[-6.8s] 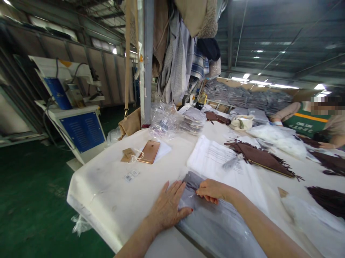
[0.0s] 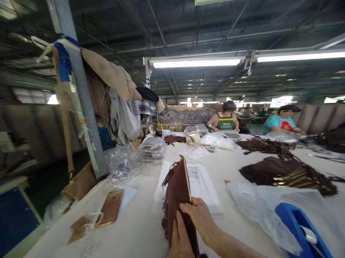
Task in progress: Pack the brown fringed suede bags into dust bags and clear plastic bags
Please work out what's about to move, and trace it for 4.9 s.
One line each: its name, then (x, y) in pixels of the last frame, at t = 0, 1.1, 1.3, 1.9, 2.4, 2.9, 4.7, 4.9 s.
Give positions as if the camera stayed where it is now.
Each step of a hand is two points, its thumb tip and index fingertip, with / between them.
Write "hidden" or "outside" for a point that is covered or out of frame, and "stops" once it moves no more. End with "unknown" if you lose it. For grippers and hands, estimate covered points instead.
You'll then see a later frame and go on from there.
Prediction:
brown fringed suede bag: (178, 201) outside (190, 244) (186, 194) (190, 255) outside outside outside
left hand: (197, 257)/(176, 216) outside (141, 220)/(148, 222) (150, 179)/(153, 177) outside/(163, 249) outside outside outside
right hand: (182, 207)/(182, 212) (218, 237)/(221, 233) (219, 223)/(223, 222) (214, 193)/(213, 194) outside unknown

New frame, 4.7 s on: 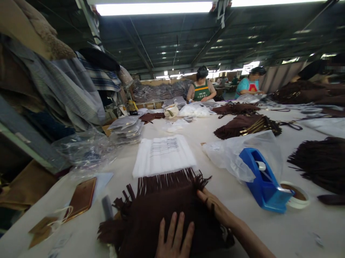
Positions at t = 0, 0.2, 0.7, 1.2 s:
brown fringed suede bag: (162, 219) (157, 220) stops
left hand: (188, 239)/(192, 225) (182, 240)/(186, 226) (159, 228)/(159, 214) outside
right hand: (195, 194)/(192, 183) (181, 204)/(180, 192) (188, 207)/(179, 205) (190, 207)/(180, 204)

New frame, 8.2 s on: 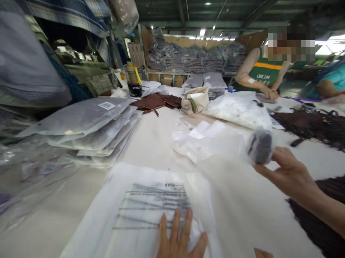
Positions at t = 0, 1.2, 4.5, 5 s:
coiled strap in gray wrapping: (260, 147) (207, 183) (207, 183) (200, 155)
bunch of white paper strips: (205, 141) (205, 141) (160, 70) (144, 80)
right hand: (255, 159)/(260, 160) (220, 233)/(219, 215) unknown

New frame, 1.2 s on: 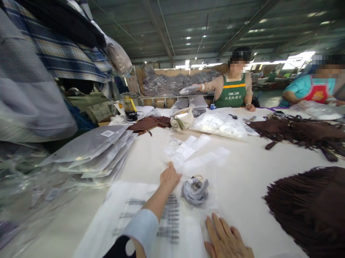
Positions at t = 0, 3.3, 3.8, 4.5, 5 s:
coiled strap in gray wrapping: (195, 191) (195, 191) (187, 167) (200, 188) (206, 188)
bunch of white paper strips: (182, 153) (147, 107) (137, 114) (143, 154) (151, 159)
left hand: (180, 175)/(169, 162) (147, 98)/(142, 94) (131, 102)/(125, 101) (143, 171)/(139, 168) (161, 214)/(154, 213)

